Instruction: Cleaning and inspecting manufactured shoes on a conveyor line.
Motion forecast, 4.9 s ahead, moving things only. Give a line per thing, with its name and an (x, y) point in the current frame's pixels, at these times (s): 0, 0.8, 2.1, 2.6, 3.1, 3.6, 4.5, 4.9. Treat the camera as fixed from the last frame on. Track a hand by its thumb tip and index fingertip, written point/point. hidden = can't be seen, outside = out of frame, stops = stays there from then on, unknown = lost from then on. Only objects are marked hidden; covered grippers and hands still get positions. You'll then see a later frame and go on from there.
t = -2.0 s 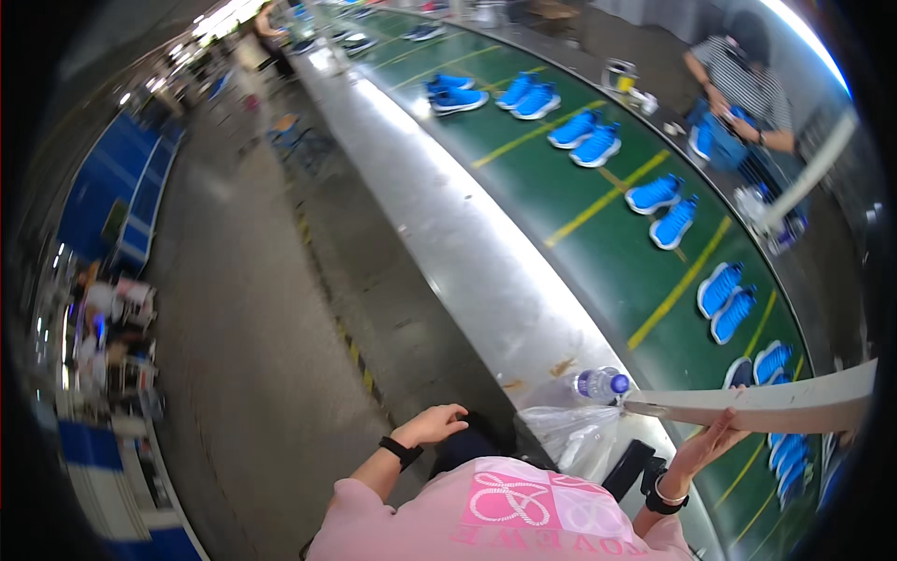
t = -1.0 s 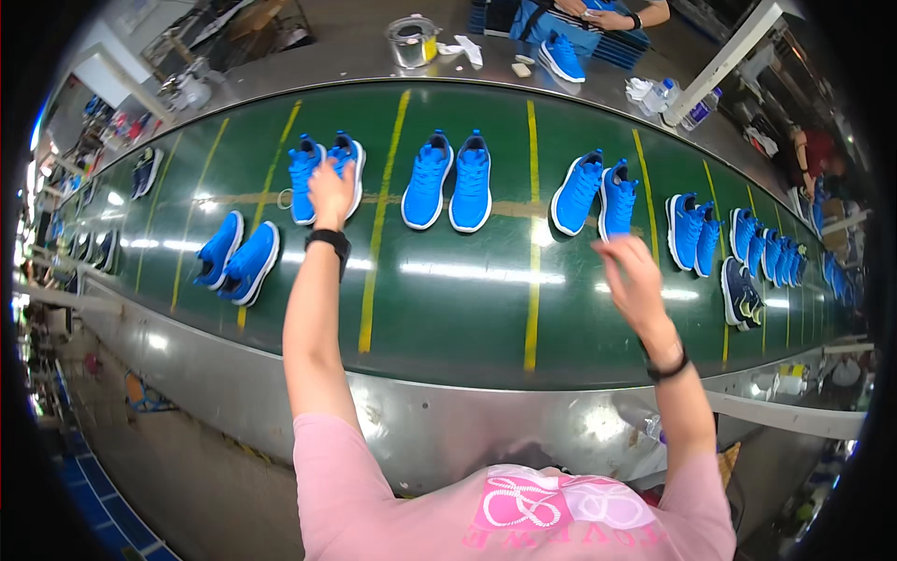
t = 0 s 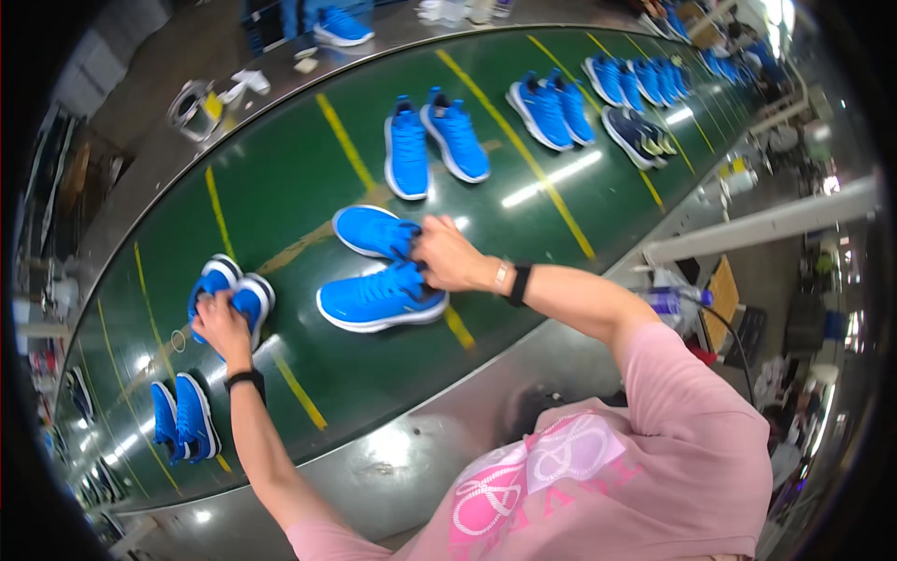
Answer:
blue sneaker with white sole: (570, 109) (570, 109) (584, 154) (771, 310) (775, 280) (712, 212) (703, 177) (703, 177)
blue sneaker with white sole: (540, 114) (540, 114) (542, 154) (754, 387) (767, 308) (716, 244) stops
pair of blue sneakers: (233, 302) (514, 393) stops
pair of blue sneakers: (378, 273) (579, 327) (584, 317) stops
pair of blue sneakers: (432, 143) (432, 143) (392, 250) (495, 431) (717, 405) (732, 382) (757, 293) (694, 251)
black smartphone: (686, 264) (686, 264) (686, 264) (686, 264) (686, 264) (686, 264) (677, 276) (720, 294)
left hand: (228, 308)/(228, 294) (495, 389)/(515, 374) (391, 265)/(360, 248) (486, 461)/(428, 429) (710, 436)/(703, 409) (727, 411)/(720, 400) (754, 318)/(749, 301) (697, 260)/(682, 261)
right hand: (425, 274)/(425, 265) (601, 292)/(598, 284) (546, 155)/(540, 148) (727, 393)/(749, 370) (765, 324)/(776, 317) (720, 244)/(716, 242) (684, 286)/(679, 275) (725, 305)/(723, 296)

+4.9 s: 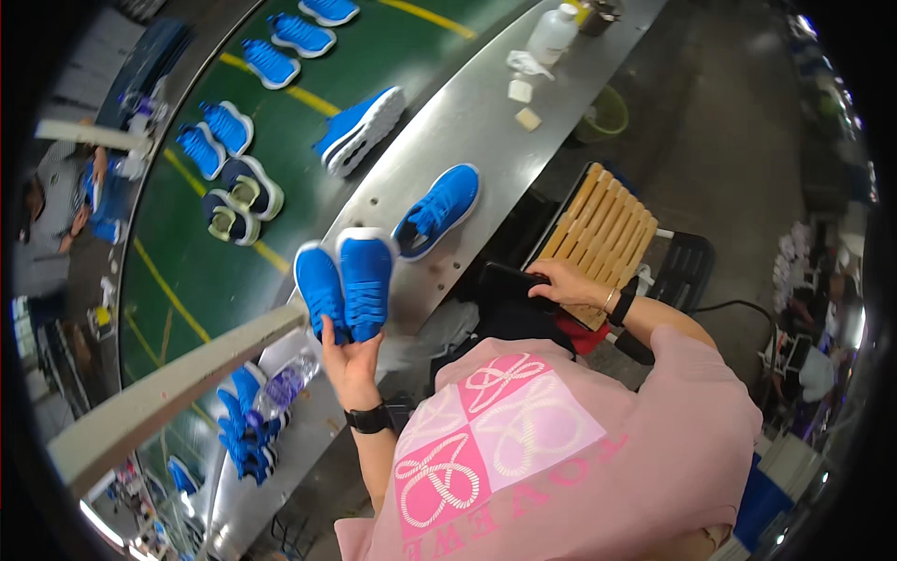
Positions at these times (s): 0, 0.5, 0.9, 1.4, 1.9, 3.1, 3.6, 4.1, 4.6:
blue sneaker with white sole: (360, 130) (360, 130) (360, 130) (360, 130) (350, 152) (413, 153) (399, 148) (440, 185) (450, 205)
blue sneaker with white sole: (436, 212) (436, 212) (436, 212) (436, 212) (436, 212) (436, 212) (448, 136) (456, 142) (483, 133)
pair of blue sneakers: (345, 285) (350, 268) stops
black smartphone: (513, 280) (622, 236) (646, 203) (612, 191) (609, 199) hidden hidden hidden hidden
left hand: (325, 314)/(337, 303) (333, 320)/(337, 305) (318, 311)/(318, 303) (281, 173)/(272, 187) (300, 213)/(289, 218) (395, 239)/(381, 192) (447, 183)/(428, 178) (468, 211)/(440, 222) (469, 220)/(453, 213)
right hand: (529, 296)/(528, 278) (624, 241)/(631, 238) (647, 208)/(655, 204) (627, 202)/(627, 196) (622, 207)/(626, 204) (537, 190)/(528, 190) (484, 150)/(464, 136) (474, 150)/(452, 133) (487, 135)/(469, 137)

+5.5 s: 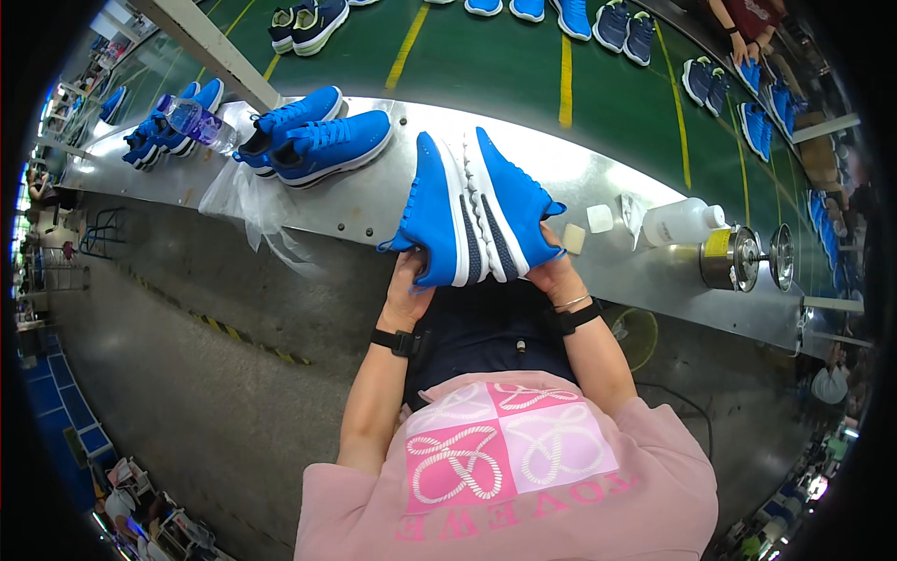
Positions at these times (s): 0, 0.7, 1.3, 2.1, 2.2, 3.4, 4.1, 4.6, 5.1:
blue sneaker with white sole: (436, 213) (429, 235) (453, 265) (481, 260) (482, 260) (476, 258) (486, 275) (490, 298) (508, 299)
blue sneaker with white sole: (513, 205) (512, 219) (486, 189) stops
white plastic bottle: (681, 224) (681, 224) (681, 224) (681, 224) (681, 224) (681, 223) (679, 200) (658, 200) (702, 235)
small white cloth: (632, 215) (632, 215) (632, 215) (728, 227) (734, 226) hidden hidden hidden hidden
left hand: (418, 251)/(430, 230) (422, 285)/(423, 252) (427, 312)/(434, 285) (460, 294)/(455, 239) (462, 293)/(458, 240) (515, 214)/(506, 186) (507, 206)/(498, 196) (499, 212)/(505, 213) (500, 213)/(514, 225)
right hand: (531, 223)/(510, 211) (533, 243)/(512, 223) (544, 214)/(541, 201) (720, 230)/(725, 226) (733, 232)/(738, 228) (687, 200)/(708, 201) (726, 231)/(710, 224) (703, 226)/(694, 221) (715, 228)/(730, 226)

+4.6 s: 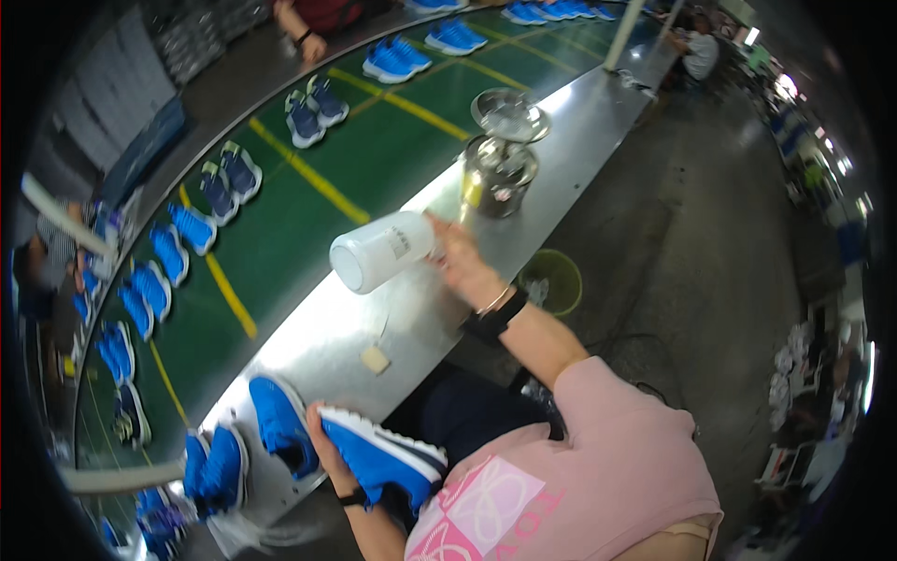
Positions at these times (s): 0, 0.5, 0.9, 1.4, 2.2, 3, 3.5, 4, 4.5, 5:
blue sneaker with white sole: (381, 456) (390, 443) (386, 442) (385, 437) (381, 435) stops
white plastic bottle: (383, 251) (423, 233) stops
small white cloth: hidden hidden (432, 194) (361, 399) (369, 391) (377, 392) (385, 394) (366, 392) (384, 393) (366, 389)
left hand: (314, 414)/(322, 405) (320, 408)/(337, 402) (312, 408)/(335, 399) (318, 399)/(344, 395) (323, 400)/(347, 397) unknown
right hand: (428, 214)/(424, 216) (421, 216)/(427, 194) (430, 197)/(426, 189) (360, 401)/(353, 393) (355, 402)/(362, 393) (359, 402)/(368, 393) (367, 405)/(376, 394) (352, 403)/(361, 392) (367, 404)/(375, 395) (355, 400)/(362, 391)

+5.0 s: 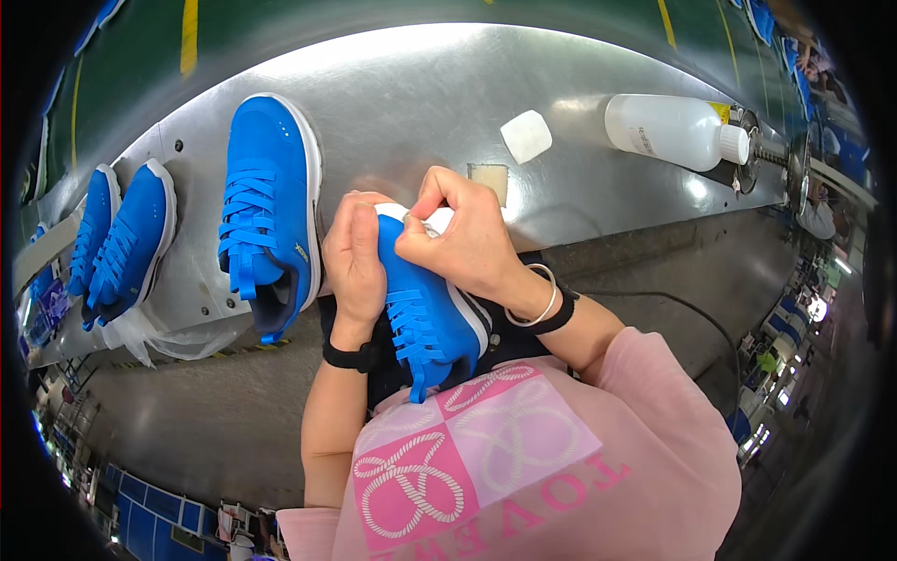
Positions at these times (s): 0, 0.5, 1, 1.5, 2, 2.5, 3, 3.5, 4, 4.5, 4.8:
small white cloth: (436, 220) (463, 248) (441, 226) (452, 234) (467, 260) (457, 250) (453, 246) (452, 244) (461, 257) (468, 245) (454, 232)
right hand: (413, 230)/(435, 226) (430, 248)/(452, 240) (415, 235)/(439, 229) (419, 241)/(443, 234) (441, 263)/(461, 256) (427, 254)/(449, 244) (427, 250)/(449, 241) (426, 243)/(447, 236) (438, 269)/(456, 261) (438, 245)/(449, 241) (423, 235)/(434, 230)

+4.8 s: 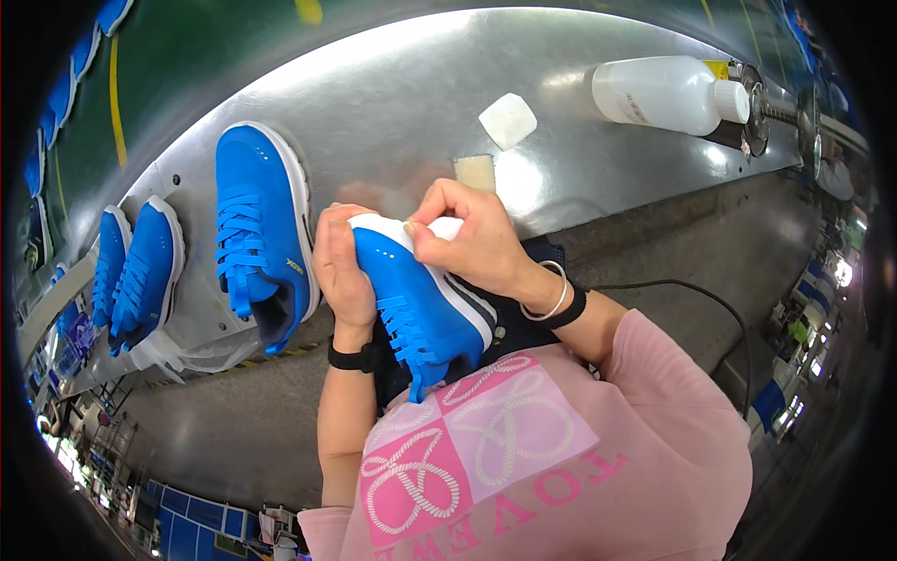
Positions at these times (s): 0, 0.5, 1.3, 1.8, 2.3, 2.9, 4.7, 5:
small white cloth: (443, 229) (448, 246) (448, 252) (454, 253) (443, 233) (442, 231) (500, 241) (567, 152)
left hand: (335, 221)/(369, 218) (340, 218)/(374, 218) (345, 217)/(378, 215) (344, 217)/(378, 216) (344, 214)/(374, 214) (339, 213)/(370, 212) (326, 214)/(363, 208) (358, 253)/(361, 229)
right hand: (412, 235)/(423, 229) (418, 239)/(421, 240) (433, 250)/(428, 235) (433, 259)/(433, 240) (415, 240)/(426, 228) (412, 238)/(429, 229) (478, 229)/(489, 225) (559, 170)/(570, 142)

